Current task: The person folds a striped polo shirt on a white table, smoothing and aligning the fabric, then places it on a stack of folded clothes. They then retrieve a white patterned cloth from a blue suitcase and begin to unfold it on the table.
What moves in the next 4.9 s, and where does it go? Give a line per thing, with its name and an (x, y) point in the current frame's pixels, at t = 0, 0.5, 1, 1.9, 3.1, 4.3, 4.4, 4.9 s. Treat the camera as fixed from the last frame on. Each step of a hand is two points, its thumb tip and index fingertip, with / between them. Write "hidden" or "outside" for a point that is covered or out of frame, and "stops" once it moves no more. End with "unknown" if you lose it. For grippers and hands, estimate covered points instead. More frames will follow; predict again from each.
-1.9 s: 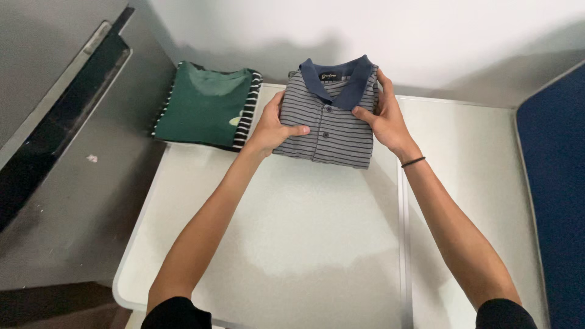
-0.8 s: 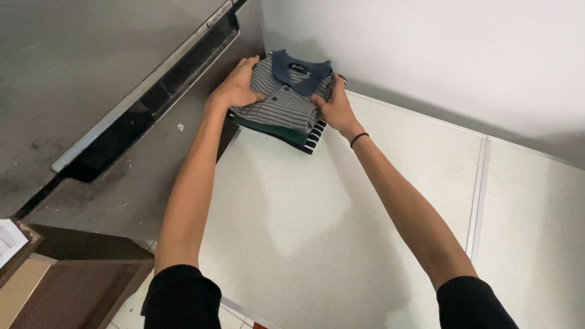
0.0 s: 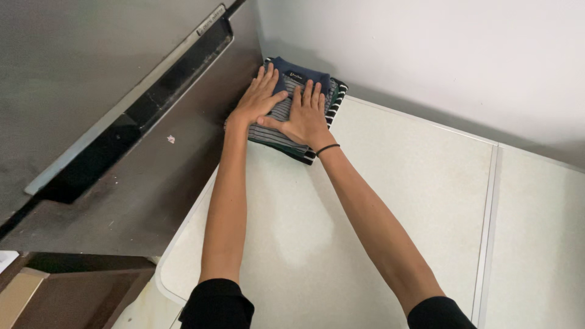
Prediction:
left hand: (285, 94)/(274, 70) (286, 94)/(275, 72) (285, 93)/(274, 70) (289, 133)/(274, 108) (344, 170)/(346, 160) (434, 191)/(436, 175) (435, 191)/(437, 175) (437, 191)/(439, 170)
right hand: (259, 124)/(301, 86) (260, 122)/(301, 86) (258, 121)/(299, 85) (300, 124)/(320, 103) (361, 158)/(363, 142) (459, 206)/(491, 184) (457, 207)/(492, 186) (458, 206)/(498, 184)

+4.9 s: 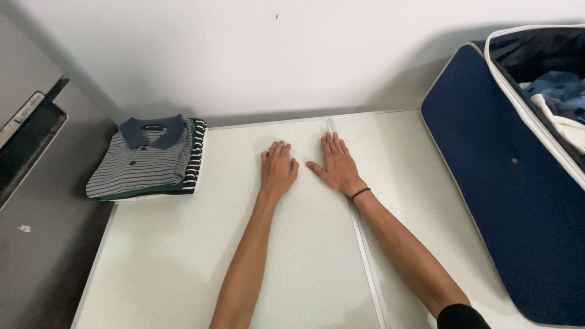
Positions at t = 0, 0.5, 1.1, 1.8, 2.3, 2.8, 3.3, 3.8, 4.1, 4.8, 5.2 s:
white patterned T-shirt with black print: (563, 124) (563, 124) (563, 124) outside outside outside outside outside (566, 47) (424, 91) (323, 124)
left hand: (293, 160)/(287, 145) (333, 115)/(327, 88) outside outside outside outside outside (584, 28)/(573, 25) outside (304, 75)/(292, 57) (224, 110)/(210, 98)
right hand: (307, 163)/(326, 136) (347, 120)/(372, 88) outside outside outside outside outside outside outside (554, 38)/(552, 39) (424, 49)/(417, 43)

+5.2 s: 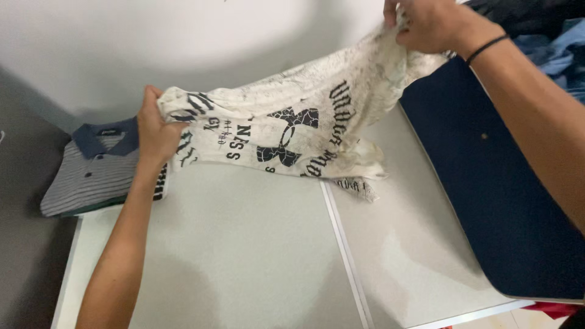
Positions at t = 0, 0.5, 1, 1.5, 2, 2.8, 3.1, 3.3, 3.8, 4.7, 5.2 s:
white patterned T-shirt with black print: (297, 123) (295, 151) (276, 167) (276, 176) (279, 187) (281, 239) (289, 242) (290, 246) (286, 226) (285, 192) (285, 195)
left hand: (185, 116)/(166, 105) (218, 183)/(210, 166) (200, 217)/(199, 201) (212, 230)/(207, 184) (232, 221)/(237, 207) (251, 207)/(237, 194) (286, 192)/(274, 187) (298, 183)/(283, 185) (274, 193)/(267, 187) (299, 136)/(297, 136) (305, 152)/(302, 158)
right hand: (405, 31)/(397, 25) (351, 109)/(349, 108) (350, 174)/(349, 166) (365, 195)/(363, 191) (381, 208)/(376, 206) (348, 163)/(348, 161) (352, 196)/(356, 194) (345, 207)/(369, 222) (367, 138)/(370, 128) (313, 144)/(325, 149) (314, 141)/(322, 146)

